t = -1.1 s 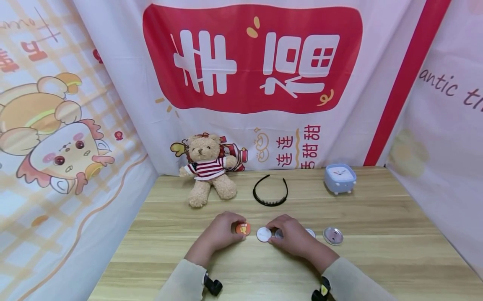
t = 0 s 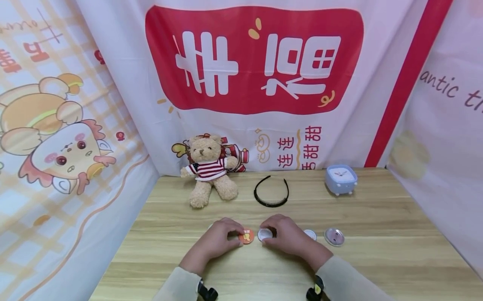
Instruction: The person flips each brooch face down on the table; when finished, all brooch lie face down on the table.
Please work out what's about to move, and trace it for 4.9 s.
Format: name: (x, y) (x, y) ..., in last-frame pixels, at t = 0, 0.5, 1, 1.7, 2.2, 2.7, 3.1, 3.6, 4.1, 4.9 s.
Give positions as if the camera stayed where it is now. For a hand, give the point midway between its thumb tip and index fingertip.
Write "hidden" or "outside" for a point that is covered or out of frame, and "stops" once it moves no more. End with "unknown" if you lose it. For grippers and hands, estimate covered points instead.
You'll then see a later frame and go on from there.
left hand: (241, 236) (241, 236) (240, 231) (239, 225) (241, 230) (240, 231) (239, 233) (238, 235) (237, 234) (213, 228)
right hand: (257, 234) (244, 236) (244, 231) (243, 230) (244, 231) (245, 233) stops

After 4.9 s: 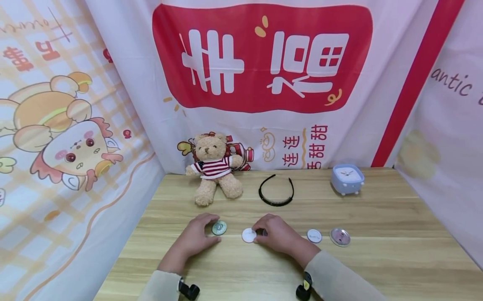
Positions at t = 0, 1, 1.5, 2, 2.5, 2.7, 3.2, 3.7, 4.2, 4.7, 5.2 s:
green round brooch with white back: (219, 227) (226, 235) (226, 235) (227, 235) (226, 236) (226, 236) (225, 229) (226, 231) (227, 231) (228, 234) (228, 235)
left hand: (218, 227) (223, 237) (223, 237) (223, 238) (222, 238) (223, 237) (219, 227) (220, 226) (222, 231) stops
right hand: (249, 234) (249, 234) (242, 233) (231, 234) (224, 238) (224, 236) (226, 227) (227, 230) stops

